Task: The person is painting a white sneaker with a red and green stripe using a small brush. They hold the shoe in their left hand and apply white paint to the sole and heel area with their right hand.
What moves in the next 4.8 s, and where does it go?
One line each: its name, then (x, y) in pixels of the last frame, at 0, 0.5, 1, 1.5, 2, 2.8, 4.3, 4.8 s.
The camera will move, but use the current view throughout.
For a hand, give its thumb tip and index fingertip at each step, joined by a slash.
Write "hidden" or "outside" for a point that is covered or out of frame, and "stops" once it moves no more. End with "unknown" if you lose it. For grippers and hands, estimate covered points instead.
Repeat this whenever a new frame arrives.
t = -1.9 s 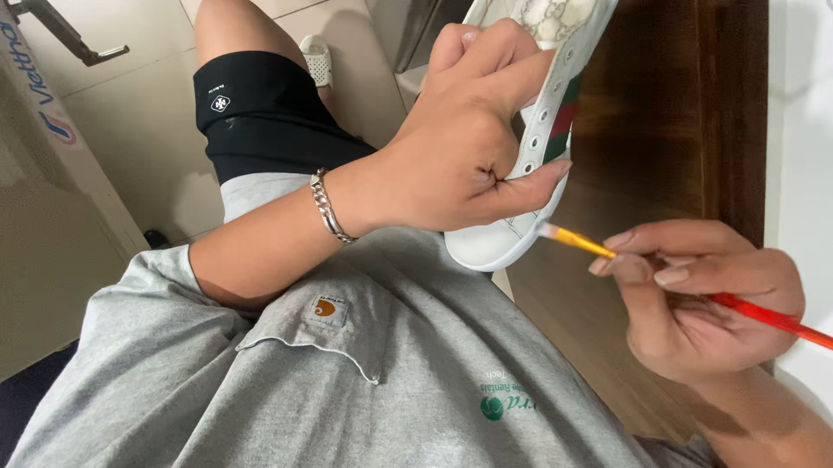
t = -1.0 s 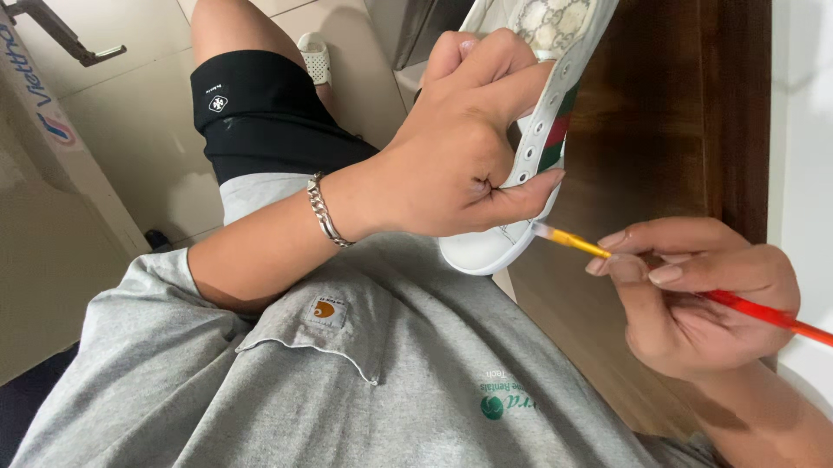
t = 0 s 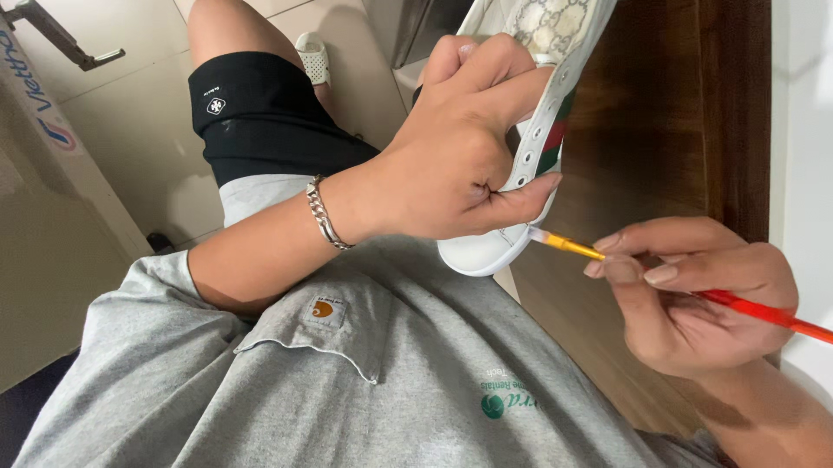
white sneaker with red and green stripe: (540, 130) (540, 132) (537, 130) (538, 131) (542, 121) (540, 112) (528, 110) (522, 114)
small red paintbrush with gold ferrule: (703, 291) (720, 267) (707, 287) (719, 272) (736, 276) (723, 281) outside outside
left hand: (567, 178)/(474, 175) (562, 180)/(472, 180) (561, 178)/(470, 179) (560, 182)/(470, 178) (554, 164)/(456, 167) (546, 152)/(469, 179) (487, 123)/(445, 172) (495, 125)/(427, 159)
right hand: (617, 255)/(660, 280) (638, 224)/(686, 256) (617, 248)/(656, 284) (630, 226)/(673, 265) (649, 239)/(697, 262) (634, 252)/(685, 265) outside outside

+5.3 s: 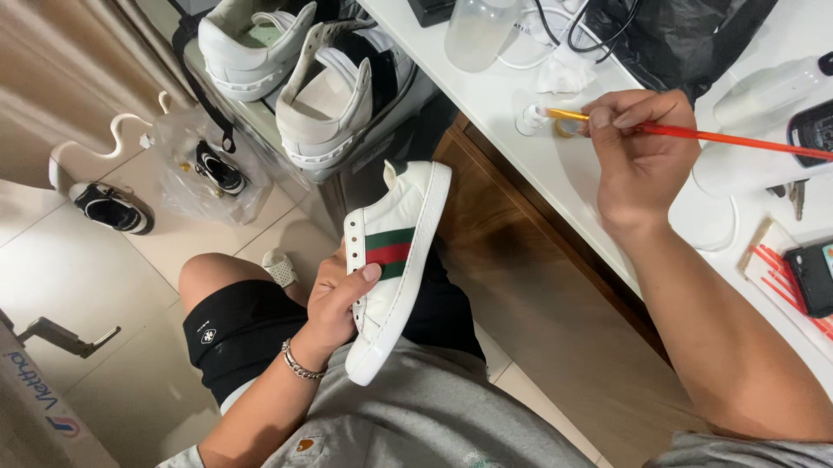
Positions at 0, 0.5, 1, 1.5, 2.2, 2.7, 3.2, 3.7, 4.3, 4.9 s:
small red paintbrush with gold ferrule: (687, 133) (643, 173) (551, 279) (550, 308) (555, 289) (556, 283) (556, 296) (553, 325) (553, 295) (553, 285)
left hand: (378, 268)/(356, 311) (384, 259)/(357, 300) (396, 271)/(369, 302) (394, 276)/(371, 310) (396, 278)/(368, 311) (396, 282)/(367, 316) stops
right hand: (598, 108)/(626, 124) (597, 151)/(639, 173) (494, 289)/(516, 280) (493, 320)/(515, 310) (503, 292)/(524, 282) (508, 281)/(532, 276) (506, 305)/(522, 295) (496, 343)/(511, 336) (507, 301)/(525, 294) (506, 280)/(532, 278)

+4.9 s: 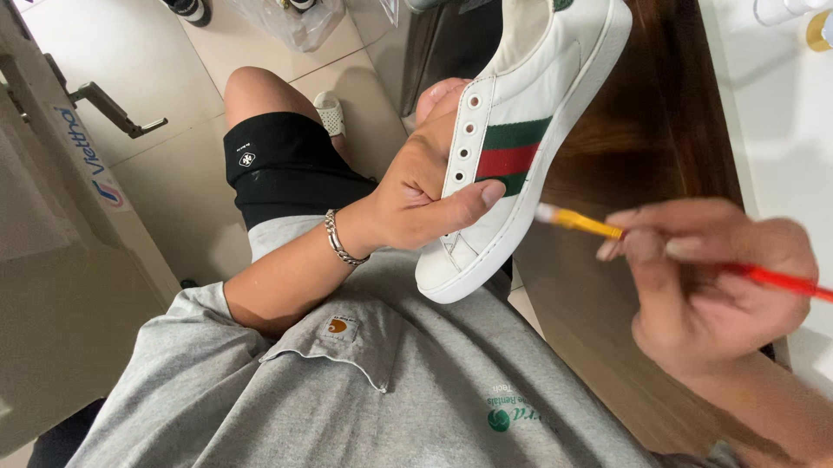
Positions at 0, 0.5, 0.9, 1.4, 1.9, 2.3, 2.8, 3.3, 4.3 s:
small red paintbrush with gold ferrule: (716, 264) (703, 266) (680, 311) (675, 319) (681, 306) (671, 300) (672, 285) (659, 303) (665, 288)
left hand: (496, 187)/(447, 208) (505, 192)/(452, 204) (505, 188)/(451, 204) (505, 189)/(460, 204) (507, 199)/(447, 210) stops
right hand: (641, 231)/(687, 244) (623, 234)/(667, 245) (589, 293)/(617, 294) (585, 301)/(620, 303) (596, 282)/(628, 287) (587, 273)/(620, 278) (595, 255)/(614, 264) (574, 277)/(605, 278) (583, 260)/(611, 264)

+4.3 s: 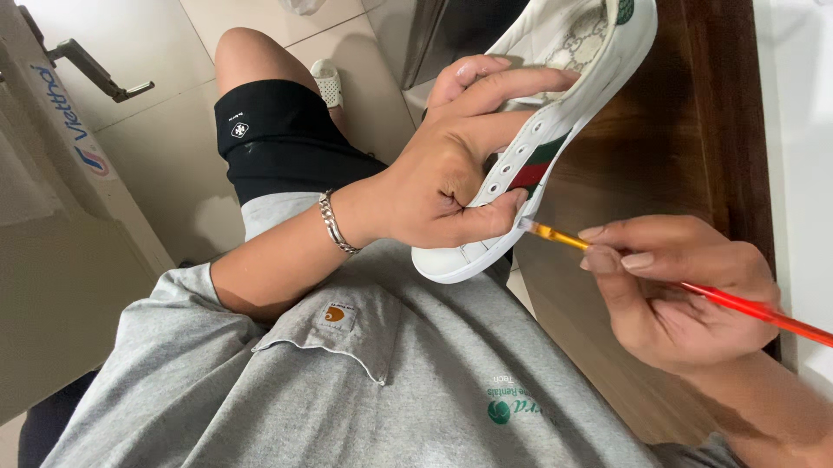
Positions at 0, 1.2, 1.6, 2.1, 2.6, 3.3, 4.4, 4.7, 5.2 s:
white sneaker with red and green stripe: (539, 148) (539, 148) (535, 148) (535, 143) (497, 127) (488, 139) (500, 139) (524, 134) (541, 133)
small red paintbrush with gold ferrule: (687, 286) (710, 270) (716, 264) (713, 268) outside outside outside outside (791, 233)
left hand: (530, 188)/(463, 191) (528, 191)/(457, 191) (520, 186)/(445, 186) (513, 184)/(446, 198) (477, 145)/(412, 175) (465, 158)/(402, 174) (474, 163)/(401, 171) (493, 160)/(422, 183) (496, 171)/(420, 172)
right hand: (599, 252)/(630, 258) (623, 223)/(645, 238) (633, 225)/(664, 249) (624, 243)/(667, 250) outside outside outside (780, 163)/outside (696, 197)/(783, 218)

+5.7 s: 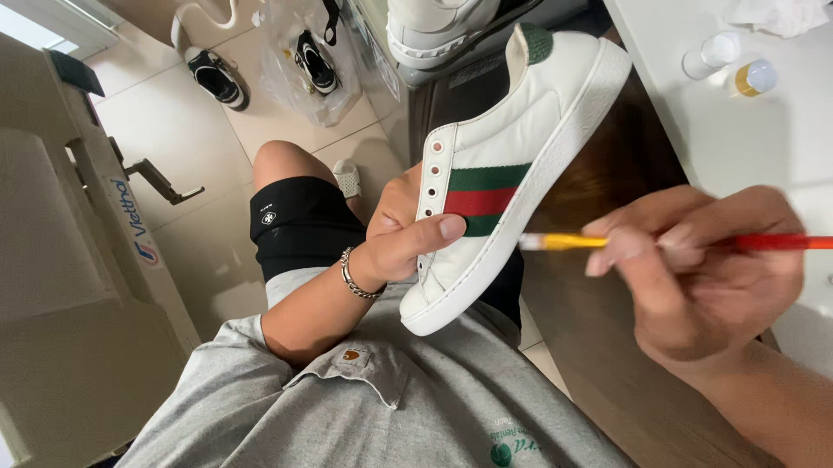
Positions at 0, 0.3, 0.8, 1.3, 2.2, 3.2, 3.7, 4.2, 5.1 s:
small red paintbrush with gold ferrule: (703, 242) (710, 228) (694, 254) (691, 251) (713, 224) (690, 239) (692, 234) (680, 260) (710, 221)
right hand: (621, 224)/(673, 243) (626, 199)/(675, 228) (605, 238)/(662, 250) (598, 235)/(644, 249) (624, 190)/(669, 223) (595, 220)/(630, 231) (601, 208)/(649, 225) (586, 245)/(633, 256) (623, 192)/(663, 216)

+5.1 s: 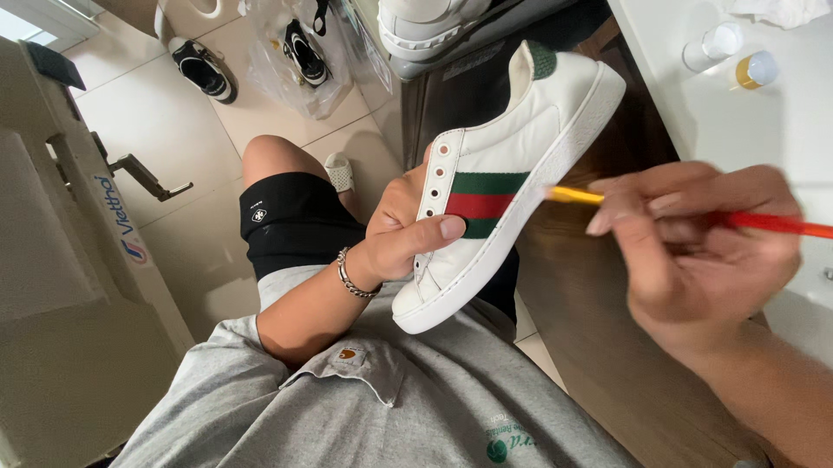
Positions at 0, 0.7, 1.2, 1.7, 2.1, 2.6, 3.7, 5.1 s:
small red paintbrush with gold ferrule: (709, 217) outside outside (746, 240) (688, 247) (670, 244) (668, 250) (709, 232)
left hand: (458, 223)/(405, 230) (463, 200)/(411, 231) (461, 207)/(411, 234) (467, 222)/(438, 248) (468, 234)/(488, 138) (469, 238)/(500, 169) (469, 238)/(484, 239) (469, 239)/(440, 260)
right hand: (621, 187)/(662, 211) outside outside (682, 200)/(746, 228) (617, 226)/(668, 233) (602, 228)/(644, 233) (602, 230)/(650, 239) (633, 195)/(692, 215)

